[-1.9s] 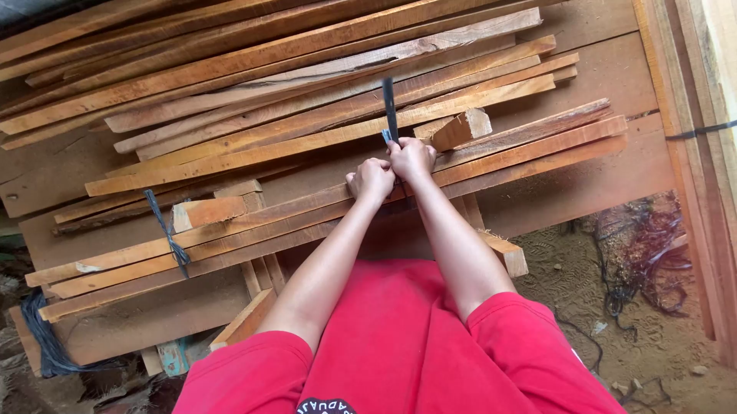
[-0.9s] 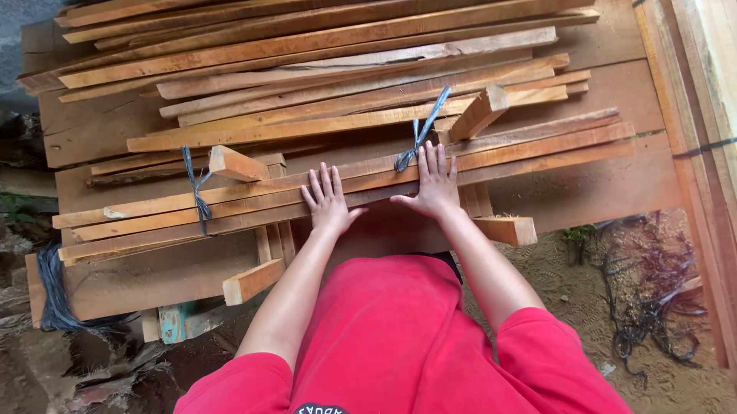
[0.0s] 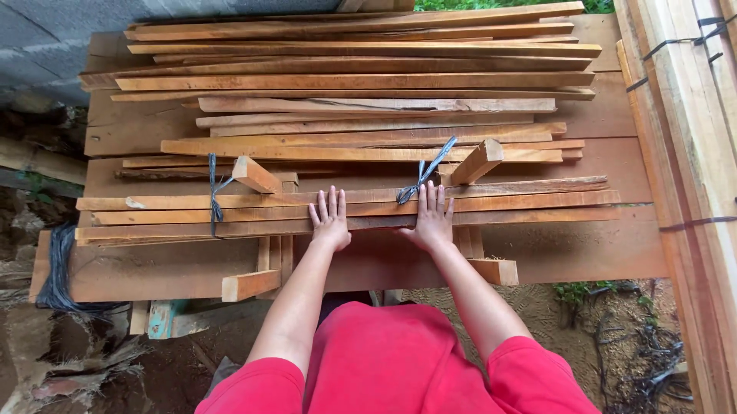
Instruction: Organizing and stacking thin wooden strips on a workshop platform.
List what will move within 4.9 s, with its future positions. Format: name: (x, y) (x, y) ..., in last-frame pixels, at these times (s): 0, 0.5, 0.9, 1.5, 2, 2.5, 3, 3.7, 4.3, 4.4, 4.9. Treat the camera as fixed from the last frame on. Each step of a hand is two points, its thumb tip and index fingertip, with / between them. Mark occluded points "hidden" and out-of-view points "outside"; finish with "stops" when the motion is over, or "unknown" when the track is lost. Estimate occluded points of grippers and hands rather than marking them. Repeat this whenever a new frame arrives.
tied bundle of wooden strips: (349, 210) (352, 207) (344, 202) (352, 213) (349, 206) (348, 228) (344, 232) (346, 229) (342, 231) stops
left hand: (346, 236)/(339, 193) (337, 235)/(340, 184) (349, 227)/(340, 183) (347, 212)/(330, 204) (342, 215)/(322, 188) (342, 246)/(325, 213) (340, 204)/(329, 220) (336, 203)/(331, 214) (338, 205)/(337, 212) (329, 207)/(333, 212) (284, 231)/(304, 244)
right hand: (399, 233)/(423, 185) (400, 230)/(425, 183) (376, 193)/(386, 167) (372, 213)/(392, 202) (371, 213)/(391, 184) (383, 249)/(387, 210) (365, 203)/(388, 217) (371, 199)/(385, 205) (374, 206)/(387, 208) (365, 231)/(376, 215) (377, 255)/(378, 219)

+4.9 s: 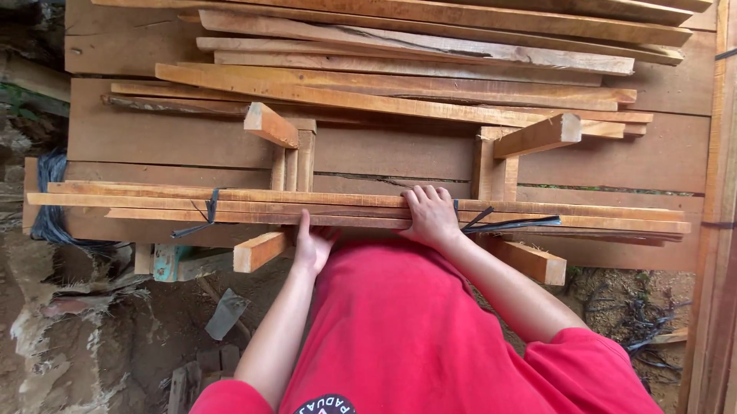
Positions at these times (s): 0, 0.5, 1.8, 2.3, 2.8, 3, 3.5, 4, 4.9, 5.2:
tied bundle of wooden strips: (362, 209) (365, 210) (360, 183) (363, 181) (360, 181) (360, 182) (361, 181) (358, 183) (364, 177) (362, 178)
left hand: (301, 203)/(319, 212) (302, 197)/(320, 208) (305, 174)/(313, 198) (306, 174)/(312, 198) (306, 177)/(312, 202) (307, 179)/(312, 203) (308, 179)/(314, 202) (287, 164)/(311, 186) (307, 162)/(308, 186) (311, 170)/(309, 193)
right hand: (399, 233)/(405, 193) (401, 234)/(408, 196) (380, 200)/(392, 155) (389, 210)/(396, 156) (388, 212)/(395, 157) (387, 213)/(394, 158) (388, 211)/(394, 157) (376, 176)/(394, 162) (340, 173)/(350, 160) (349, 173)/(355, 152)

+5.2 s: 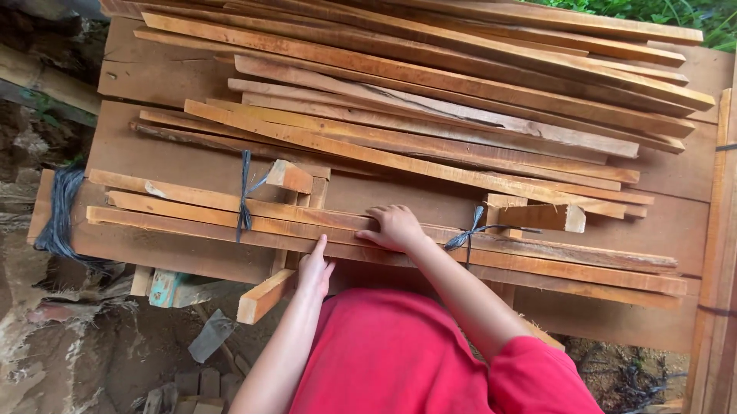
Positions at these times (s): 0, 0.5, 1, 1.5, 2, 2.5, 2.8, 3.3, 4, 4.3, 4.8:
tied bundle of wooden strips: (373, 238) (379, 240) (384, 242) (379, 242) (377, 242) (408, 265) (404, 319) (425, 402) (599, 371) (673, 294) (720, 196)
left hand: (325, 229)/(320, 245) (318, 231)/(313, 249) (313, 230)/(320, 242) (309, 232)/(320, 240) (304, 232)/(315, 235) (308, 260)/(323, 253) (310, 333)/(333, 317) (346, 392)/(382, 336) (618, 346)/(594, 317) (704, 257)/(674, 246) (725, 140)/(684, 141)
right hand: (361, 235)/(368, 212) (419, 273)/(416, 218) (441, 263)/(454, 230) (441, 252)/(455, 233) (435, 249)/(443, 235) (471, 287)/(483, 265) (548, 366)/(556, 316) outside outside (667, 411)/(645, 399) (719, 301)/(682, 303)

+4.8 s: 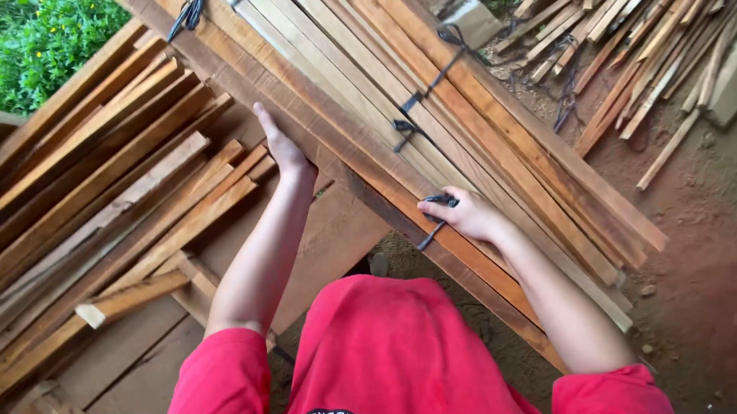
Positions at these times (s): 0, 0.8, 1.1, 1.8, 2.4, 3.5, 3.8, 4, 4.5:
tied bundle of wooden strips: (322, 129) (322, 56) (326, 60) (342, 59) (353, 57) (363, 58) (355, 68) (368, 84) (368, 84)
left hand: (256, 111)/(275, 106) (283, 19)/(255, 19) (303, 21)/(237, 17) outside/(240, 3) (324, 10)/outside (376, 44)/(337, 7) (378, 50)/(339, 9) (348, 73)/(320, 29) (276, 158)/(242, 131)
right hand: (413, 209)/(431, 205) (383, 155)/(415, 124) (382, 199)/(411, 151) (386, 196)/(411, 154) (388, 201)/(411, 159) (408, 111)/(456, 108) (413, 105)/(457, 101) (429, 107)/(455, 89) (401, 139)/(414, 107)

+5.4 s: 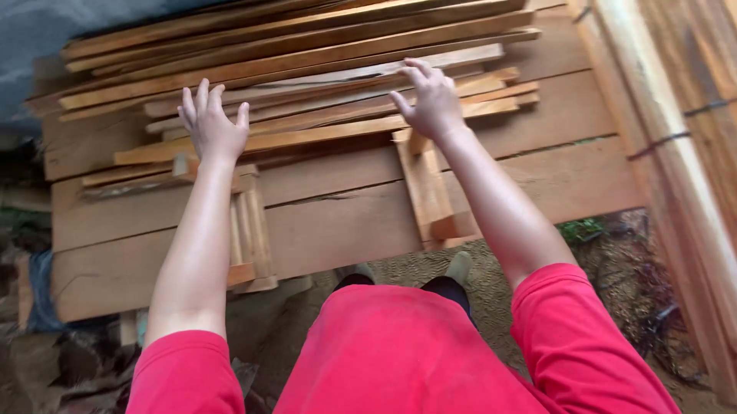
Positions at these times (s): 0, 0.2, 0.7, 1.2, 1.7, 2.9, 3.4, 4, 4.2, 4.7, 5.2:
orange wooden strip: (294, 56) (294, 56) (294, 56) (294, 56) (294, 56) (294, 56) (287, 59) (287, 72) (300, 90) stops
tan rough-sawn wooden strip: hidden hidden hidden hidden hidden hidden hidden (309, 16) (309, 16) (315, 27) (311, 32)
left hand: (244, 106)/(222, 90) (206, 128)/(188, 118) (210, 132)/(201, 133) (216, 133)/(209, 137) (211, 133)/(209, 137) (271, 107)/(259, 83) (275, 106)/(271, 92) (281, 93)/(267, 90) (274, 78)/(265, 64) (278, 79)/(264, 45) (275, 80)/(262, 50)
right hand: (393, 91)/(402, 70) (384, 86)/(396, 77) (381, 93)/(404, 91) (381, 83)/(406, 81) (391, 92)/(403, 83) (336, 88)/(341, 58) (346, 89)/(349, 68) (328, 76)/(341, 68) (333, 52)/(335, 36) (335, 61)/(347, 30) (332, 61)/(339, 30)

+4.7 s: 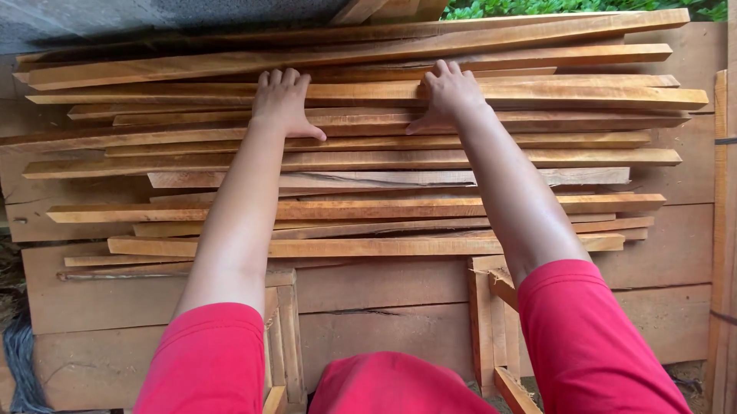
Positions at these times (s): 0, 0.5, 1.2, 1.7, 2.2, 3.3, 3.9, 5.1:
long golden wooden strip: (368, 93) (357, 104) (351, 185) (360, 191) (369, 216) (395, 368) (361, 279) (378, 326)
long reddish-brown wooden strip: (340, 123) (338, 126) (324, 210) (337, 217) (340, 235) stops
tan rough-sawn wooden strip: (391, 80) (385, 86) (379, 166) (382, 172) (392, 170) (392, 170) (392, 170) hidden
left hand: (324, 141)/(303, 76) (320, 142)/(300, 84) (322, 213)/(308, 162) (342, 218)/(326, 178) (334, 228)/(329, 207) (335, 381)/(331, 349) (345, 290)/(344, 270) (351, 332)/(344, 312)
right hand: (411, 133)/(432, 81) (407, 137)/(422, 81) (421, 211)/(429, 153) (424, 225)/(441, 176) (437, 231)/(439, 207) (450, 406)/(462, 360) (425, 289)/(424, 268) (413, 331)/(414, 317)

